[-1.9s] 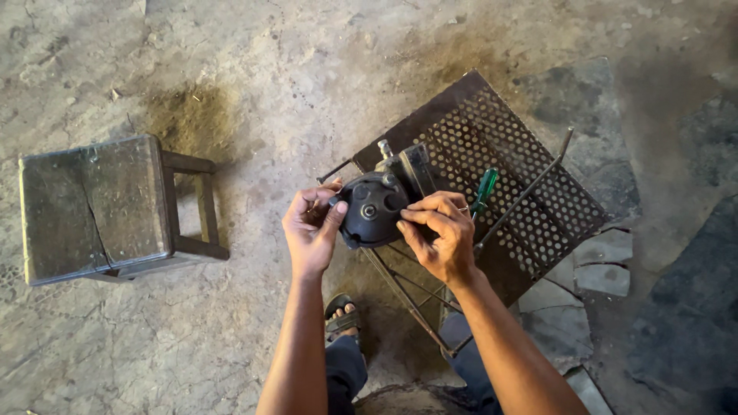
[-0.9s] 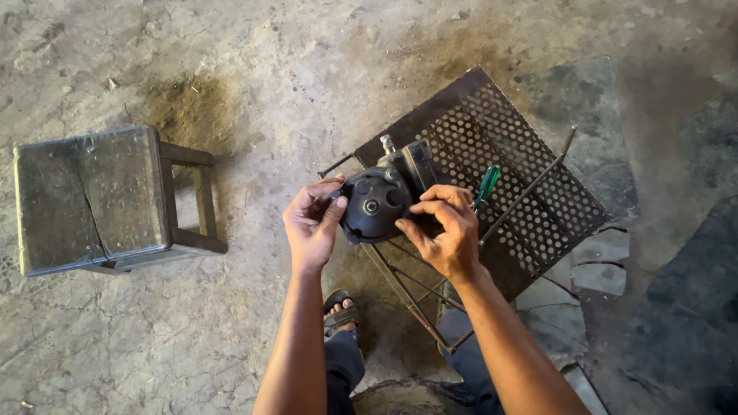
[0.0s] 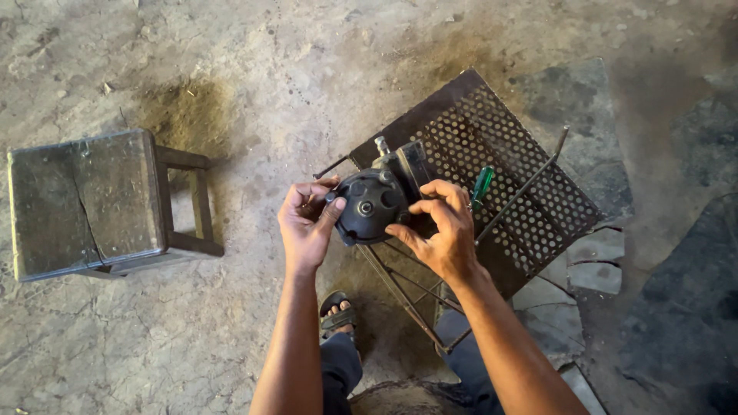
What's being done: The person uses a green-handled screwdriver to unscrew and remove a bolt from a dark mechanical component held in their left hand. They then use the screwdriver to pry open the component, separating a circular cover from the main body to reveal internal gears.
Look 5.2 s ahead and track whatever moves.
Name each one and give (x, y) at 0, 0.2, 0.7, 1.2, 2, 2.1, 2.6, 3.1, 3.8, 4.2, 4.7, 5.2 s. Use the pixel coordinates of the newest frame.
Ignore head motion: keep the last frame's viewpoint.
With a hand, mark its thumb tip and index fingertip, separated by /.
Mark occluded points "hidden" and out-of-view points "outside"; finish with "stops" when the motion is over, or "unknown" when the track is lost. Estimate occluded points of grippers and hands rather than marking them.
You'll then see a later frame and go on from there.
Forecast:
left hand: (340, 201)/(325, 193) (340, 199)/(330, 192) (335, 200)/(335, 183) (339, 202)/(330, 190) (342, 200)/(327, 187) (342, 200)/(325, 191) (339, 203)/(335, 188) (355, 209)/(348, 186) (388, 216)/(366, 201) (386, 218)/(367, 198) (382, 218)/(370, 201) (359, 200)/(351, 183)
right hand: (390, 226)/(416, 209) (394, 220)/(413, 211) (404, 221)/(405, 205) (397, 220)/(406, 210) (392, 219)/(412, 206) (393, 219)/(415, 211) (399, 221)/(409, 204) (403, 219)/(414, 210) (404, 221)/(413, 210) (403, 221)/(413, 210) (406, 218)/(416, 207) (404, 208)/(412, 198)

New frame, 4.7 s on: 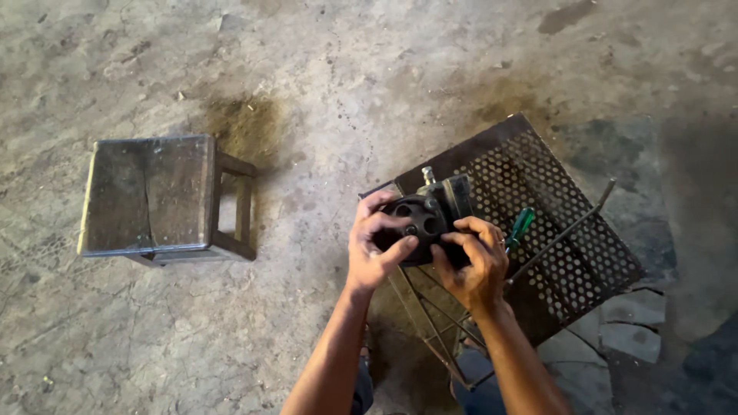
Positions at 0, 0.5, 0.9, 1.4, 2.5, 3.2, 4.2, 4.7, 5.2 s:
short steel bolt: (430, 203) (430, 203) (439, 199) (436, 199) (437, 199) (435, 203) (435, 202) (423, 214) (414, 210)
left hand: (414, 241)/(405, 224) (394, 222)/(389, 204) (389, 223)/(388, 207) (388, 223)/(387, 205) (387, 223)/(386, 205) (387, 225)/(385, 207) (387, 226)/(385, 207) (287, 161)/(287, 154) outside
right hand: (437, 245)/(449, 235) (436, 235)/(446, 226) (429, 199)/(447, 197) (446, 201)/(436, 194) (432, 209)/(439, 179) (441, 207)/(430, 194) (438, 208)/(433, 198) (422, 218)/(424, 206) (412, 212)/(412, 200)

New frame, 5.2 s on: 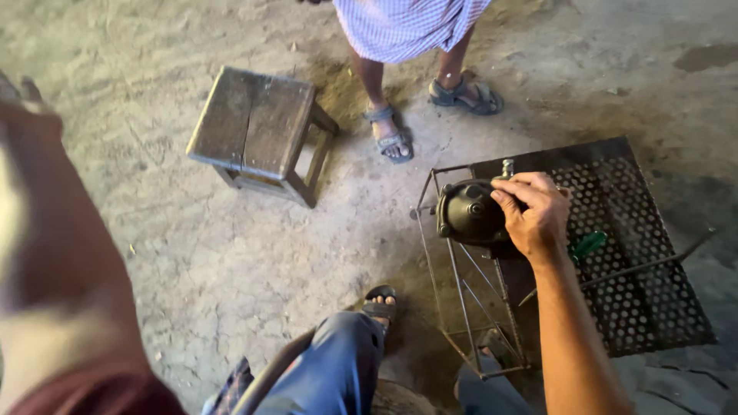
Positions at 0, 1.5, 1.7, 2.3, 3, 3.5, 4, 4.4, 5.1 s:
short steel bolt: (447, 191) (464, 185) stops
short steel bolt: (498, 188) (511, 192) (510, 186) (507, 186) (513, 184) (516, 187) (518, 184) (539, 185) (580, 240)
left hand: outside (458, 197)/(462, 187) (458, 197)/(461, 187) (457, 196)/(460, 187) (458, 194)/(461, 184) (456, 196)/(463, 182) (455, 196)/(462, 184) (454, 195)/(458, 184) (451, 188)/(452, 180)
right hand: (493, 192)/(497, 181) (511, 196)/(513, 184) (508, 192)/(511, 183) (509, 191)/(509, 178) (514, 191)/(519, 174) (517, 189)/(518, 180) (521, 188)/(526, 177) (543, 190)/(548, 179) (577, 241)/(586, 229)

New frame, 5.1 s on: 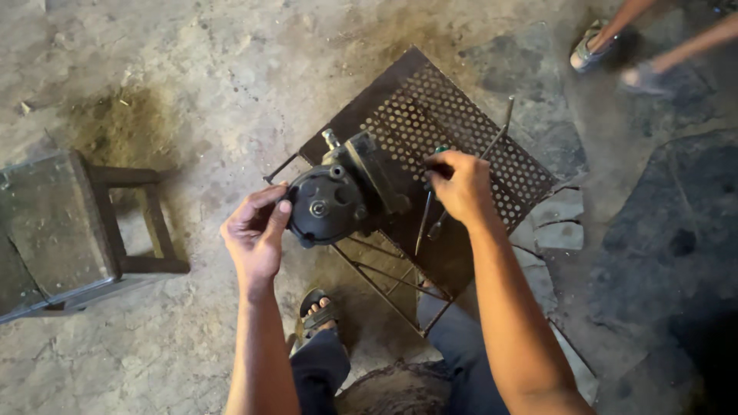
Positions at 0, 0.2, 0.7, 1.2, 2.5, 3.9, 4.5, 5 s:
right hand: (428, 172)/(428, 158) (420, 178)/(422, 166) (420, 180)/(419, 169) (366, 226)/(378, 205) (358, 230)/(358, 221) (355, 228)/(358, 215) stops

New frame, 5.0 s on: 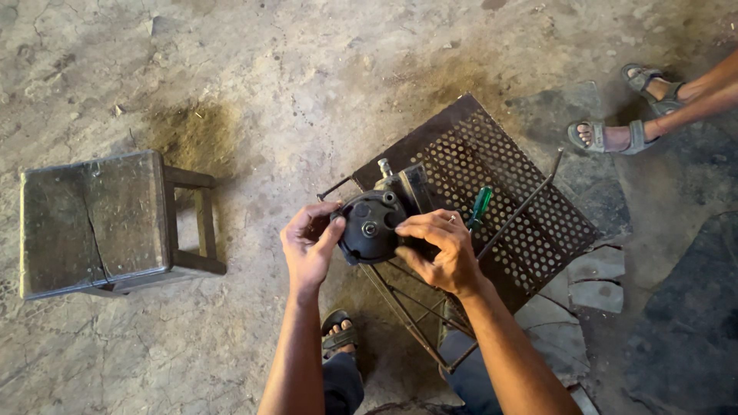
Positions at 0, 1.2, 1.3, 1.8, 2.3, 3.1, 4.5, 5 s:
short steel bolt: (336, 216) (333, 215) (334, 213) (332, 216) (333, 220) (331, 217) (326, 215) (311, 213)
left hand: (341, 220)/(336, 210) (334, 220)/(333, 212) (332, 219)/(333, 209) (338, 219)/(335, 208) (340, 222)/(334, 206) (338, 219)/(330, 210) (321, 211)/(319, 206) (322, 210)/(318, 204)

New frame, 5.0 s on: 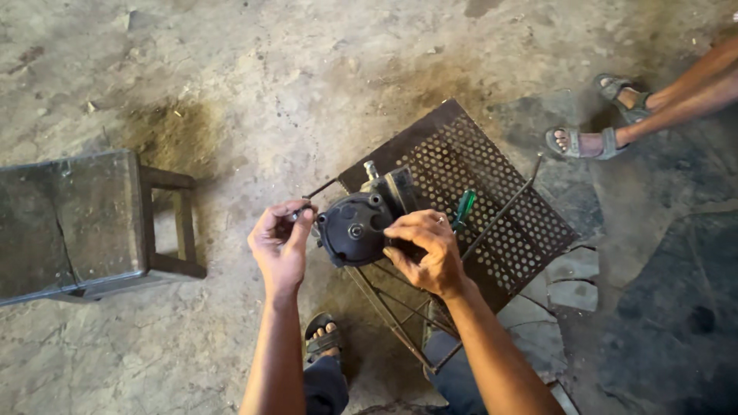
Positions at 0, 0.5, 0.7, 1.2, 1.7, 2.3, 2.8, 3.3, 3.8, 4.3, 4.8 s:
short steel bolt: (296, 214) (297, 216) (297, 217) (295, 217) (297, 216) (301, 214) (309, 206) (312, 208) (346, 213) (457, 182) (453, 209)
short steel bolt: (387, 241) (389, 241) (389, 243) (389, 241) (452, 196) (457, 210) (461, 211) (461, 217) hidden hidden hidden
left hand: (308, 212)/(304, 205) (309, 213)/(304, 206) (310, 213)/(305, 207) (308, 213)/(304, 208) (310, 212)/(306, 206) (310, 212)/(308, 204) (302, 210)/(305, 196) (311, 212)/(308, 199) (345, 223)/(336, 213) (334, 231)/(329, 219) (343, 263)/(333, 252)
right hand: (388, 246)/(391, 235) (389, 250)/(393, 236) (386, 248)/(392, 238) (388, 247)/(394, 244) (462, 197)/(466, 188) (457, 209)/(464, 201) (461, 210)/(464, 198) (452, 220)/(457, 204) (430, 209)/(433, 197) (459, 190)/(459, 180) (449, 208)/(454, 199)

